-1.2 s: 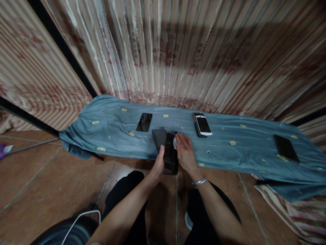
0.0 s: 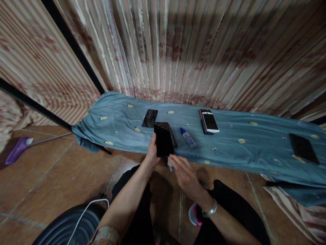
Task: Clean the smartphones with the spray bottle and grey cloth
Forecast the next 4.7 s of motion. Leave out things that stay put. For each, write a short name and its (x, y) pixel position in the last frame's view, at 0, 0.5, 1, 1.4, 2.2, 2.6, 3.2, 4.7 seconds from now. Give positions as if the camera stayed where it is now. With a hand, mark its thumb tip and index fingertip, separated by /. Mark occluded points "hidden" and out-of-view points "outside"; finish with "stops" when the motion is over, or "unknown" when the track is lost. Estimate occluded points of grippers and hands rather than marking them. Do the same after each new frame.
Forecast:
black smartphone: (164, 140) (175, 145) (181, 147) (185, 153) (183, 156) (184, 157) (185, 161) (177, 152)
small grey cloth: (171, 166) (187, 156) (189, 150) (192, 142) (190, 142) (192, 141) (190, 140) (185, 148)
left hand: (156, 133)/(167, 133) (168, 137)/(168, 133) (189, 159)/(180, 136) (196, 166)/(184, 140) (182, 147)/(191, 152) (188, 151)/(192, 156) (190, 156)/(194, 156) (179, 147)/(181, 145)
right hand: (178, 168)/(169, 157) (184, 151)/(182, 148) (188, 148)/(187, 144) (193, 140)/(190, 136) (191, 140)/(188, 135) (194, 141)/(189, 133) (194, 145)/(189, 135) (184, 145)/(181, 145)

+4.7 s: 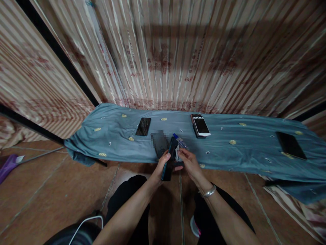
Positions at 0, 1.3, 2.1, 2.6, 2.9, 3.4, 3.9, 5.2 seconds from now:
black smartphone: (170, 159) (163, 158) (164, 157) (180, 172) (179, 171) (172, 163) (164, 156) (162, 143)
small grey cloth: (178, 154) (173, 178) (172, 176) (177, 158) (179, 150) (190, 160) (178, 173) (172, 158)
left hand: (170, 153)/(174, 151) (165, 150)/(156, 140) (167, 149)/(154, 140) (185, 167)/(173, 149) (186, 170)/(172, 148) (177, 159)/(162, 143) (168, 149)/(153, 140) (159, 152)/(154, 144)
right hand: (176, 151)/(174, 151) (169, 169)/(166, 175) (174, 174)/(164, 168) (181, 155)/(174, 148) (182, 153)/(175, 145) (189, 153)/(183, 157) (171, 173)/(173, 179) (168, 148)/(169, 156)

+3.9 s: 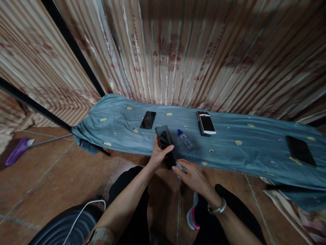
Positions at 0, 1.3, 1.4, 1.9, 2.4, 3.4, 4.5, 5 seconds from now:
black smartphone: (167, 150) (166, 138) (164, 137) (163, 137) (163, 137) (163, 137) (168, 137) (164, 148)
translucent grey phone case: (163, 135) (163, 135) (163, 135) (162, 138) (163, 138) (163, 139) (168, 138) (164, 149)
small grey cloth: (181, 167) (175, 152) (175, 152) (175, 153) (178, 151) (174, 156) (178, 159) (178, 171)
left hand: (172, 144)/(157, 133) (163, 146)/(158, 137) (165, 149)/(159, 138) (163, 150)/(158, 138) (162, 151)/(156, 140) (161, 147)/(160, 146) (164, 148)/(164, 143) (155, 135)/(157, 132)
right hand: (174, 167)/(175, 172) (172, 143)/(171, 151) (171, 142)/(172, 151) (171, 143)/(173, 152) (175, 143)/(175, 143) (170, 146)/(169, 151) (173, 150)/(175, 155) (172, 161)/(175, 166)

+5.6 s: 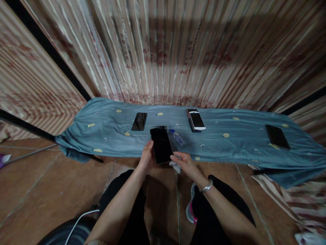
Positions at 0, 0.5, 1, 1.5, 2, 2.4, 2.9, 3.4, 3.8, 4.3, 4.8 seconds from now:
black smartphone: (162, 146) (160, 144) (173, 161) (171, 156) (167, 152) (170, 161) (169, 153) (167, 150) (167, 154) (162, 154) (151, 149)
translucent grey phone case: (162, 146) (160, 144) (173, 161) (172, 156) (167, 152) (171, 161) (169, 153) (167, 150) (167, 154) (162, 154) (151, 149)
small grey cloth: (175, 166) (169, 163) (180, 141) (181, 140) (166, 144) (176, 139) (177, 143) (175, 150) (172, 150) (166, 154) (161, 166)
left hand: (154, 140)/(156, 139) (167, 147)/(163, 141) (175, 161)/(177, 151) (173, 159)/(178, 151) (170, 155)/(172, 149) (174, 161)/(176, 152) (169, 155)/(173, 151) (165, 151)/(168, 146) (170, 158)/(165, 143) (165, 157)/(163, 142) (151, 146)/(150, 147)
right hand: (170, 156)/(175, 163) (164, 161)/(163, 160) (184, 141)/(179, 131) (184, 139)/(181, 132) (173, 155)/(164, 144) (181, 142)/(174, 132) (175, 142)/(174, 143) (173, 146)/(172, 148) (170, 146)/(167, 148) (163, 151)/(159, 152) (163, 165)/(156, 162)

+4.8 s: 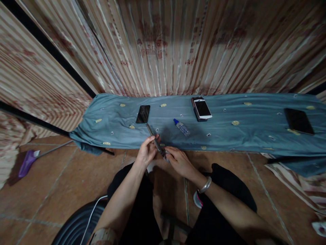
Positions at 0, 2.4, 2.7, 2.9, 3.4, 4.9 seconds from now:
black smartphone: (155, 140) (202, 106) stops
translucent grey phone case: (155, 140) (202, 108) stops
small grey cloth: (165, 155) (215, 116) (216, 116) (214, 117) hidden (171, 153)
left hand: (155, 137)/(153, 137) (170, 133)/(166, 128) (167, 134)/(163, 130) (166, 134)/(163, 130) (165, 135)/(162, 130) (148, 120)/(137, 113)
right hand: (167, 154)/(160, 152) (208, 109)/(209, 111) (209, 110)/(209, 112) (210, 111)/(209, 113) (202, 112)/(211, 112) (173, 151)/(169, 144)

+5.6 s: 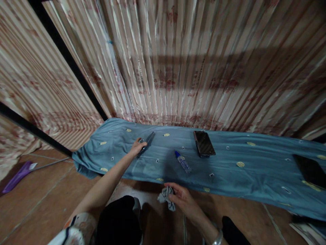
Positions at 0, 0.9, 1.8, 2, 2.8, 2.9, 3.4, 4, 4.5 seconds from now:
small grey cloth: (167, 197) (159, 166) (177, 152) (175, 152) (167, 152) (164, 153) (169, 158) (176, 163) hidden
right hand: (167, 195)/(165, 185) (166, 171)/(155, 162) (178, 155)/(175, 147) (176, 156)/(173, 147) (169, 167)/(165, 153) (167, 169)/(161, 155) (179, 153)/(175, 146) (174, 156)/(173, 160) (165, 163)/(162, 163)

